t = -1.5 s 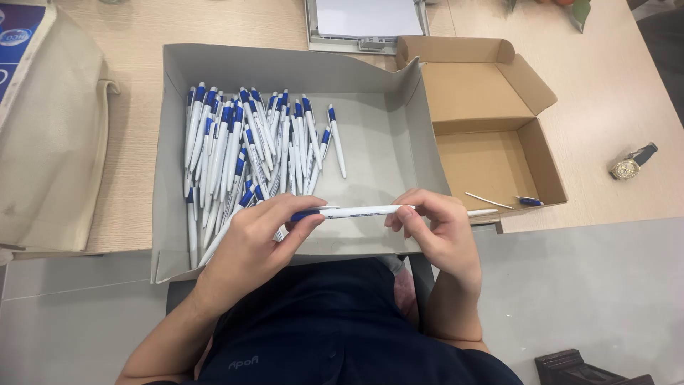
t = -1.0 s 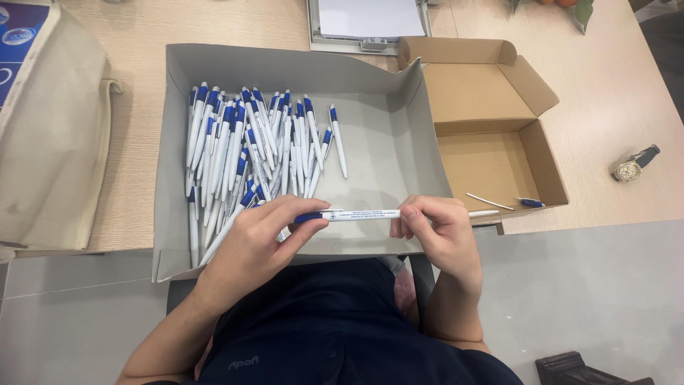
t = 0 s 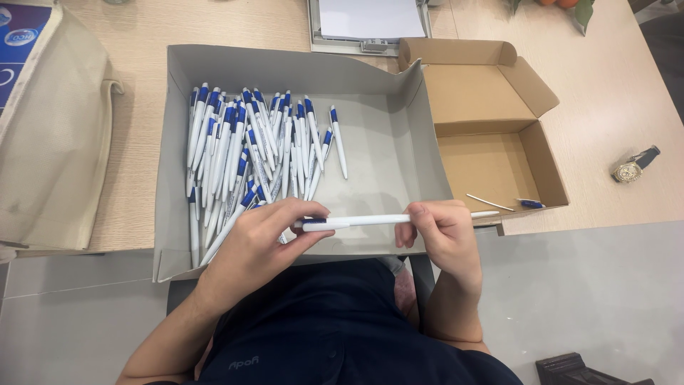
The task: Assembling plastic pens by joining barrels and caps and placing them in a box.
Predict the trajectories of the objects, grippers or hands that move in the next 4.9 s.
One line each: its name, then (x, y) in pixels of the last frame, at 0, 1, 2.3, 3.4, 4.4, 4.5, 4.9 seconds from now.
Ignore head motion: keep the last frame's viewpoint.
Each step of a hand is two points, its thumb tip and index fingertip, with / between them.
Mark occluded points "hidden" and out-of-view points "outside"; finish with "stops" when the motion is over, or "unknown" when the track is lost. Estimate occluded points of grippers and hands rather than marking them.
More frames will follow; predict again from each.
left hand: (325, 232)/(330, 215) (321, 225)/(325, 200) (324, 226)/(331, 205) (322, 224)/(331, 205) (323, 225)/(329, 201) (324, 222)/(328, 200) (322, 222)/(324, 197)
right hand: (411, 202)/(409, 247) (398, 211)/(390, 199) (395, 211)/(386, 212) (412, 208)/(405, 252) (388, 210)/(388, 202) (389, 213)/(389, 205) (385, 218)/(383, 207)

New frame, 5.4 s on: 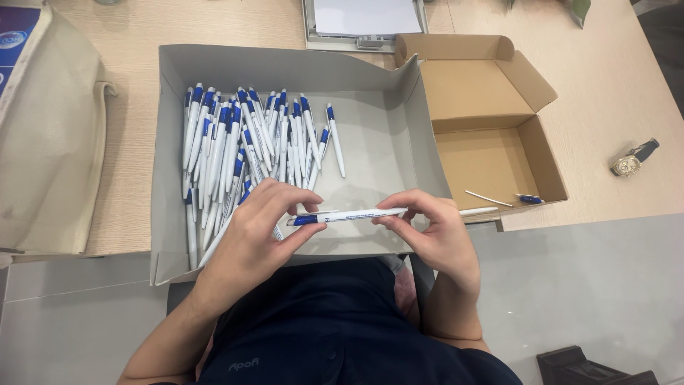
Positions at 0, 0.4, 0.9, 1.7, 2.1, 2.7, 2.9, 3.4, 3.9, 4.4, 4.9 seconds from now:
white and blue assembled pen: (348, 215) (348, 216) (351, 220) (247, 223) (229, 150) hidden hidden hidden hidden hidden hidden
left hand: (316, 225)/(322, 203) (317, 226)/(321, 205) (322, 231)/(323, 214) (249, 218)/(235, 175) (233, 125)/(236, 103) (244, 97)/(249, 91) (245, 96)/(251, 86) (256, 107)/(253, 91) (252, 122)/(248, 96) (251, 128)/(248, 103) (258, 121)/(259, 102)
right hand: (378, 219)/(378, 208) (379, 218)/(378, 208) (382, 217)/(378, 212) (382, 217)/(377, 222) (382, 216)/(378, 222) (383, 216)/(377, 223) (382, 217)/(378, 223) (381, 218)/(377, 224) (381, 218)/(373, 224) (382, 218)/(374, 226) (454, 215)/(438, 223)

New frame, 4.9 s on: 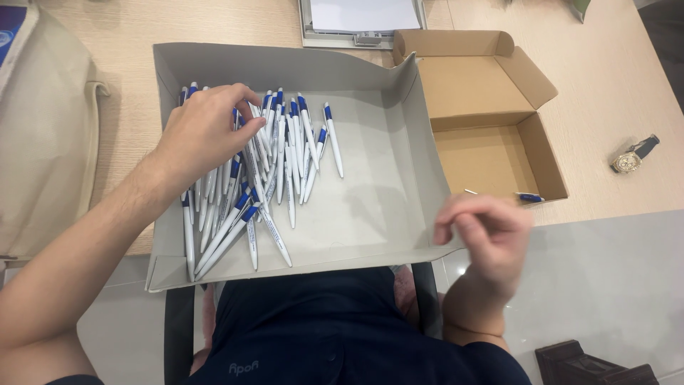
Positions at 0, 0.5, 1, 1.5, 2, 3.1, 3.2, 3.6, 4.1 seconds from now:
thin white ink refill: (474, 194) (474, 194) (490, 196) (483, 180) (464, 182) (465, 182) (468, 178) (524, 161) (524, 169)
left hand: (255, 119)/(256, 99) (265, 121)/(264, 115) (265, 123)/(263, 119) (264, 124)/(264, 123) (260, 131)/(265, 119) (262, 134)/(266, 122) (262, 134)/(266, 121) (270, 133)/(266, 125) (269, 133)/(265, 127)
right hand: (456, 214)/(440, 223) (477, 171)/(476, 178) (488, 195)/(481, 200) (475, 182)/(479, 188) (442, 208)/(433, 186) (452, 212)/(443, 201) (455, 204)/(453, 195) (531, 175)/(515, 176) (526, 183)/(540, 194)

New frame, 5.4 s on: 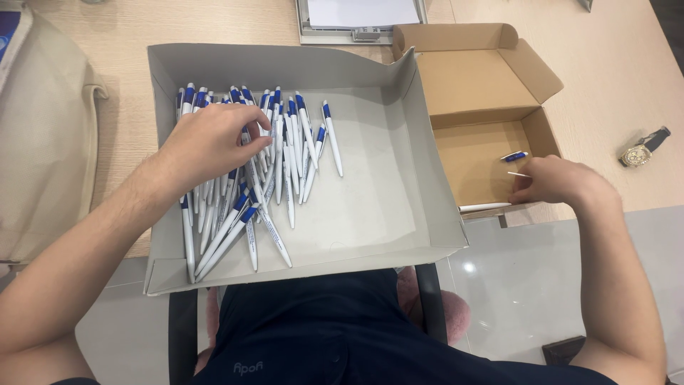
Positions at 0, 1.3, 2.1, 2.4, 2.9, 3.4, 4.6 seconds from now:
thin white ink refill: (522, 175) (481, 183) (491, 159) (462, 184) (464, 175) (456, 181) hidden
blue pen cap with white clip: (514, 156) (514, 156) (514, 156) (514, 156) (514, 156) (514, 156) (481, 139)
white pen barrel: (484, 206) (470, 208) (483, 154) (455, 177) (459, 165) (450, 172) (519, 134)
left hand: (266, 138)/(266, 134) (268, 142)/(267, 136) (269, 142)/(268, 137) (262, 145)/(267, 135) (251, 144)/(258, 132) (251, 145)/(257, 133) (268, 136)/(268, 131)
right hand: (517, 200)/(521, 200) (465, 211)/(469, 205) (478, 176)/(471, 167) (450, 213)/(456, 195) (450, 205)/(464, 184) (449, 216)/(454, 188) (482, 147)/(483, 135)

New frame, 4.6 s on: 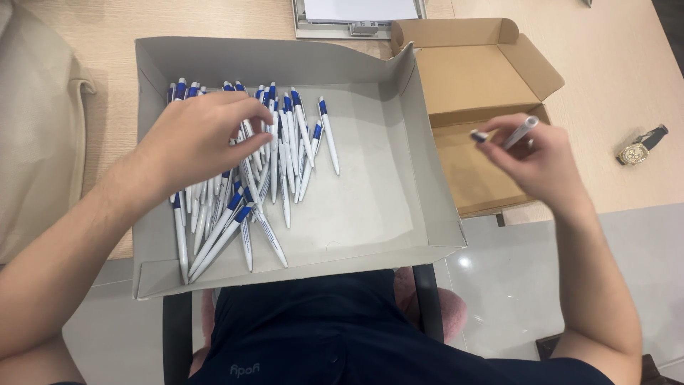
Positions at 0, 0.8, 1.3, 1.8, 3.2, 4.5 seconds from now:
thin white ink refill: hidden (434, 213) (418, 204) (406, 210) (448, 186) hidden
blue pen cap with white clip: (481, 137) (371, 205) (358, 188) (374, 246) (362, 189) (337, 186)
white pen barrel: (519, 133) (420, 204) (404, 201) (385, 227) (359, 204) (335, 202)
left hand: (263, 134)/(263, 128) (373, 217)/(368, 202) (373, 210)/(360, 186) (382, 215)/(368, 222) (365, 213)/(353, 198) (348, 213)/(338, 191)
right hand: (482, 145)/(483, 133) (379, 212)/(374, 198) (379, 205)/(369, 181) (377, 206)/(364, 196) (468, 177)/(442, 191) (530, 188)/(550, 198)

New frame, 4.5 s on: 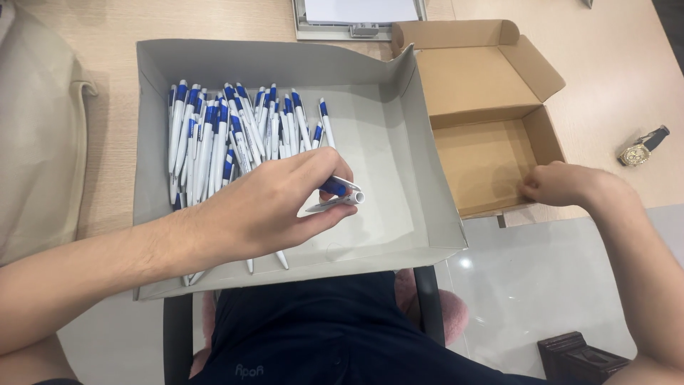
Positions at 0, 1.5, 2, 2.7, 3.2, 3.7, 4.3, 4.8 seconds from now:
blue pen cap with white clip: (338, 186) (330, 187) (324, 187) (325, 186) (326, 185) (323, 186) (323, 186) (320, 180)
white pen barrel: (336, 202) (328, 203) (326, 203) (327, 203) (328, 202) (325, 201) stops
small brown cardboard box: (488, 120) (488, 120) (488, 120) (488, 126) (488, 120) (518, 135) (510, 113) (500, 114)
left hand: (348, 213)/(339, 192) (343, 213)/(331, 191) (340, 214)/(330, 193) (341, 213)/(331, 192) (341, 214)/(332, 190) (339, 213)/(327, 191) (339, 213)/(329, 192) (336, 209)/(325, 188)
right hand: (529, 188)/(550, 199) (452, 211)/(432, 225) (452, 227)/(429, 216) (455, 222)/(438, 223) (470, 226)/(461, 226) (464, 203)/(450, 201) (453, 181)/(447, 183) (551, 127)/(595, 113)

